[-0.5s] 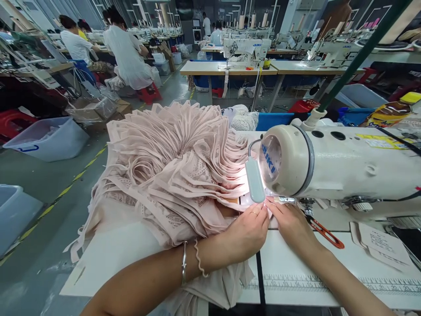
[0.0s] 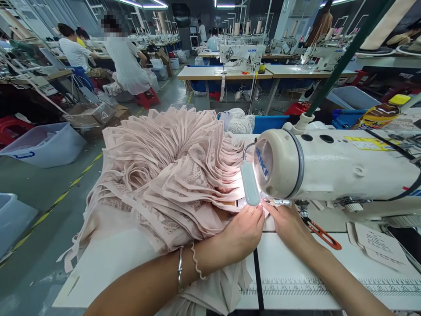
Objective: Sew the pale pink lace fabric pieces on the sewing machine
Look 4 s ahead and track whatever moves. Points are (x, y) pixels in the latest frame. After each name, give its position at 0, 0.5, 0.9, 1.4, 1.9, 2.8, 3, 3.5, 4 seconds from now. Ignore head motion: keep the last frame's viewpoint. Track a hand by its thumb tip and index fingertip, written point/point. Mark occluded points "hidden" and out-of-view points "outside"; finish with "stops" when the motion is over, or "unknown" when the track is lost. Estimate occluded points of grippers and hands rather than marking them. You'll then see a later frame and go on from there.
left hand: (257, 223)/(263, 215) (257, 218)/(263, 212) (251, 217)/(256, 216) (248, 208)/(251, 211) (255, 216)/(255, 219) (253, 214)/(250, 221) (253, 214)/(250, 222) (250, 216)/(256, 217) (251, 212)/(256, 214)
right hand: (278, 211)/(258, 202) (276, 212)/(259, 205) (278, 211)/(259, 202) (277, 212)/(259, 205) (269, 216)/(262, 213) (274, 217)/(263, 216) (275, 223)/(258, 218) (275, 216)/(262, 218) (276, 216)/(262, 215)

